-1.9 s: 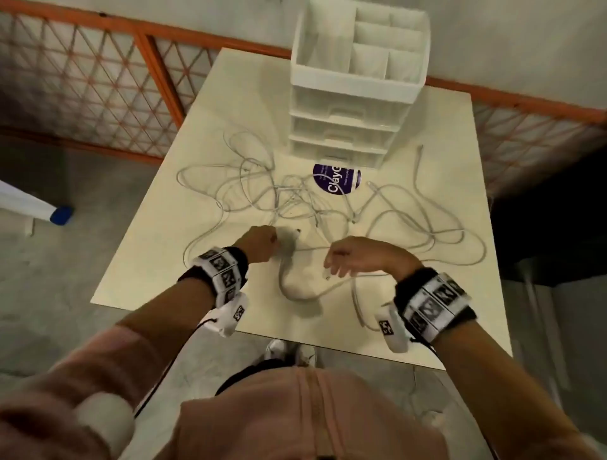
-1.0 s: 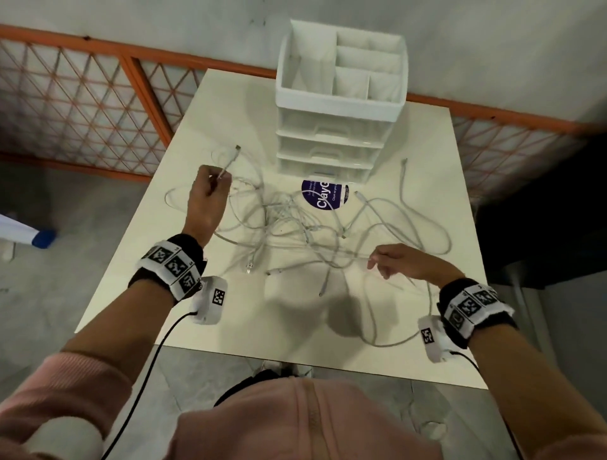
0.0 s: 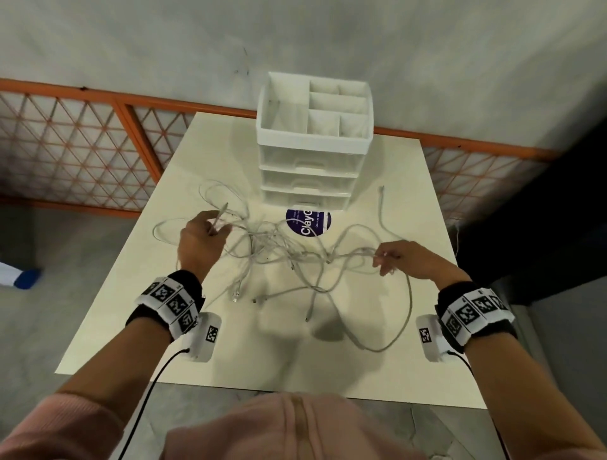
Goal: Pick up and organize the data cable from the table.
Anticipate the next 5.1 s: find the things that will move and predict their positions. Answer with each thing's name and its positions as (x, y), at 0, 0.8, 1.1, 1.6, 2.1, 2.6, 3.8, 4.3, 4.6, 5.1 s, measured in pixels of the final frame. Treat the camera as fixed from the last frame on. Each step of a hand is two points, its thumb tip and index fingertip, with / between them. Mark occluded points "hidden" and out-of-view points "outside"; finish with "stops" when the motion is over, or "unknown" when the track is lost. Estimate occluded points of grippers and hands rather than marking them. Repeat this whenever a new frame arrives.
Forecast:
bunch of white data cables: (289, 251) (292, 252) (293, 256) (287, 259) (306, 264) (294, 259) (298, 248) (290, 244) (291, 244) (289, 258)
left hand: (228, 222)/(221, 216) (285, 202)/(278, 218) (294, 221)/(289, 224) (267, 242)/(277, 251) (306, 231)/(314, 232) (279, 176)/(288, 191) (299, 229)/(292, 195) (279, 165)/(275, 184) (238, 161)/(235, 183) (244, 213)/(223, 234)
right hand: (379, 261)/(375, 268) (391, 277)/(390, 280) (319, 306)/(318, 307) (295, 296)/(291, 297) (308, 238)/(322, 230) (299, 265)/(308, 275) (345, 234)/(349, 251) (344, 219)/(353, 248) (361, 231)/(372, 249) (370, 284)/(386, 304)

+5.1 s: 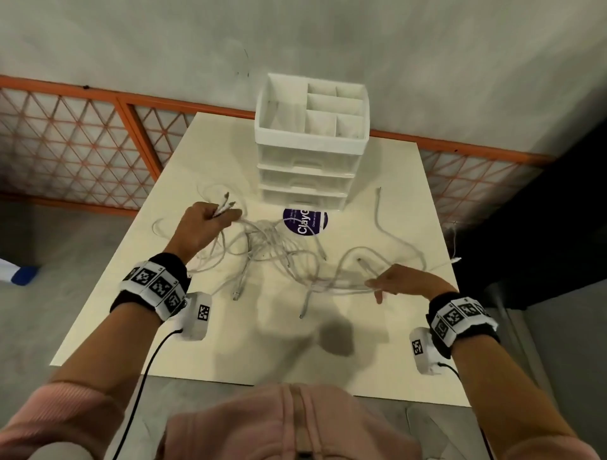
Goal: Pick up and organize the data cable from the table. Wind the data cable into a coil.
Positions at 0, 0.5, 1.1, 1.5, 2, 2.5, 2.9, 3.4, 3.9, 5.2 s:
bunch of white data cables: (285, 254) (268, 252) (275, 258) (267, 247) (275, 261) (281, 266) (299, 270) (291, 270) (293, 266) (307, 263)
left hand: (240, 210)/(220, 229) (251, 319)/(230, 312) (274, 261)/(266, 261) (271, 204)/(272, 223) (259, 176)/(269, 196) (237, 171)/(249, 189) (291, 203)/(275, 213) (232, 162)/(229, 175) (290, 194)/(281, 184) (303, 193)/(299, 197)
right hand: (364, 282)/(379, 302) (334, 305)/(335, 301) (302, 239)/(303, 235) (278, 207)/(278, 216) (311, 237)/(312, 247) (322, 151)/(325, 150) (293, 205)/(297, 205) (342, 224)/(344, 233) (318, 188)/(319, 187) (315, 186)/(316, 185)

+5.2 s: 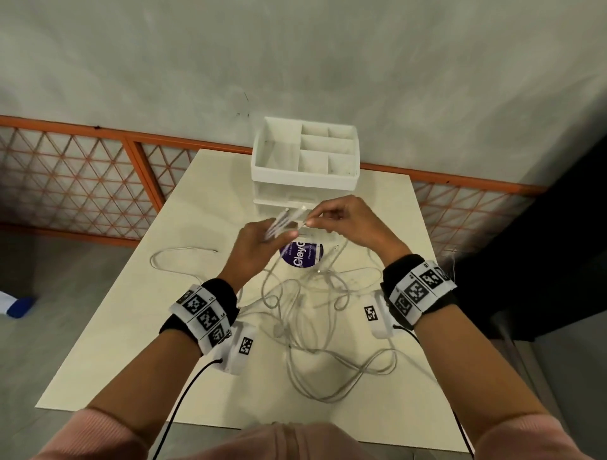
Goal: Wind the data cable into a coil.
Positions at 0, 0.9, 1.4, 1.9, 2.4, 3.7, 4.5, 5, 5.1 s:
bunch of white data cables: (299, 299) (295, 300) (298, 302) (298, 313) (309, 296) (300, 285) (297, 295) (295, 316) (294, 316)
left hand: (295, 230)/(292, 233) (273, 234)/(269, 244) (265, 240)/(258, 251) (288, 203)/(282, 227) (259, 205)/(244, 219) (284, 225)/(286, 229) (231, 253)/(216, 264) (251, 340)/(225, 347) (254, 337)/(230, 345)
right hand: (306, 224)/(307, 222) (362, 206)/(356, 218) (364, 243)/(354, 257) (264, 288)/(261, 256) (300, 265)/(305, 279) (305, 206)/(303, 239) (359, 298)/(387, 319) (346, 351)/(350, 355) (326, 334)/(324, 335)

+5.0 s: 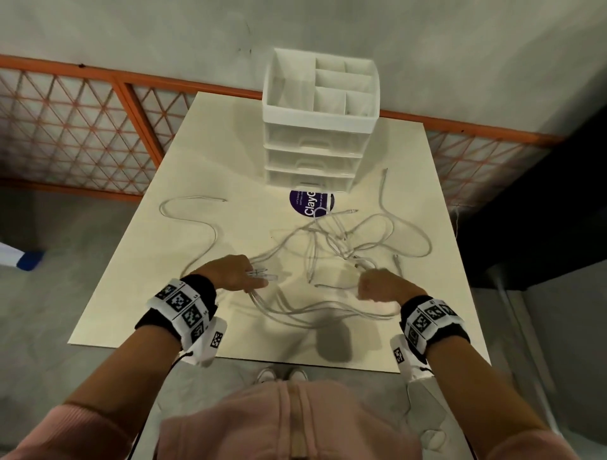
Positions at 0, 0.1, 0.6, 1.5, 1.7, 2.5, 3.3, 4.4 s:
bunch of white data cables: (313, 261) (312, 261) (290, 259) (297, 239) (314, 228) (306, 234) (317, 240) (331, 257)
left hand: (269, 283)/(246, 289) (273, 280)/(250, 287) (274, 241)/(263, 252) (229, 142)/(231, 168) (213, 137)/(212, 161) (214, 160)/(206, 176) (285, 166)/(279, 177) (275, 245)/(272, 243)
right hand: (359, 294)/(363, 298) (341, 279)/(338, 279) (315, 233)/(315, 230) (289, 200)/(303, 237) (311, 189)/(324, 205) (329, 176)/(345, 198) (306, 143)/(320, 178) (383, 267)/(383, 277)

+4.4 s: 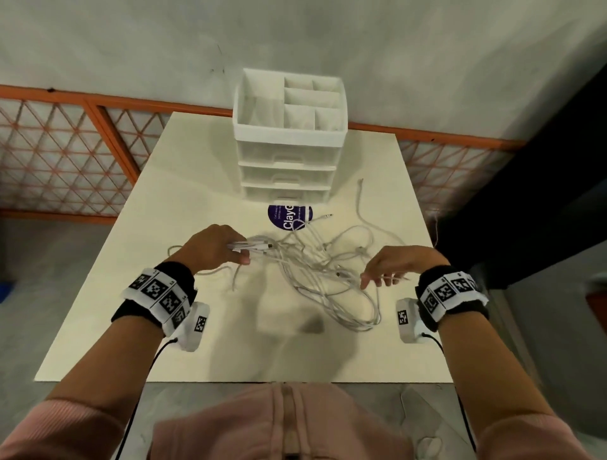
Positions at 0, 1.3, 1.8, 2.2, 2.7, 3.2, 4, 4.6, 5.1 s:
bunch of white data cables: (308, 270) (299, 269) (298, 268) (298, 267) (296, 267) (297, 267) (302, 268) (304, 274) (299, 276)
left hand: (251, 261)/(247, 260) (269, 210)/(256, 223) (264, 188)/(263, 205) (269, 187)/(276, 203) (216, 160)/(224, 179) (285, 193)/(284, 189) (221, 163)/(226, 188) (235, 213)/(227, 229) (258, 238)/(251, 242)
right hand: (360, 277)/(361, 286) (317, 228)/(325, 231) (292, 182)/(290, 175) (271, 182)/(281, 166) (300, 249)/(295, 250) (311, 189)/(308, 208) (336, 218)/(343, 251) (352, 308)/(373, 321) (347, 255)/(351, 256)

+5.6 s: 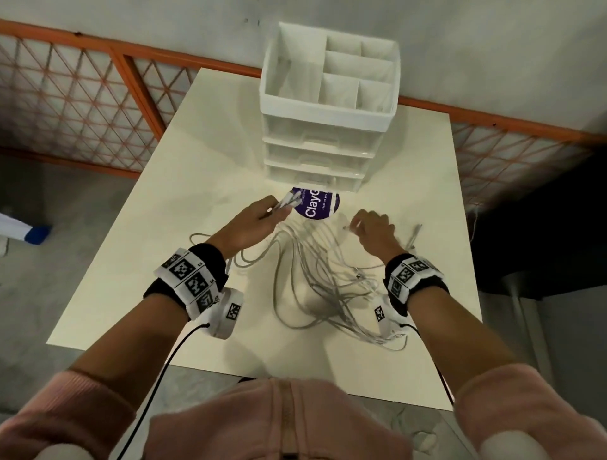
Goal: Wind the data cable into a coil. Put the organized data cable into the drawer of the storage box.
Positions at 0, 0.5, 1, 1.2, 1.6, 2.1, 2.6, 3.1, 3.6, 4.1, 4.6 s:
bunch of white data cables: (313, 270) (312, 269) (306, 273) (305, 276) (304, 277) (306, 282) (310, 283) (312, 279) (311, 277) (308, 275) (303, 272)
left hand: (291, 205)/(278, 219) (311, 171)/(308, 188) (311, 181)/(325, 187) (309, 178)/(323, 193) (312, 183)/(319, 194) (311, 183)/(328, 186) (319, 179)/(333, 185) (317, 177)/(330, 181) (317, 181)/(325, 196) (313, 175)/(318, 193) (322, 184)/(330, 199)
right hand: (361, 230)/(354, 228) (322, 167)/(327, 168) (323, 175)/(317, 145) (319, 178)/(320, 142) (319, 175)/(321, 148) (319, 180)/(313, 151) (326, 173)/(327, 144) (326, 175)/(342, 147) (332, 168)/(348, 144) (325, 168)/(336, 158) (316, 169)/(318, 153)

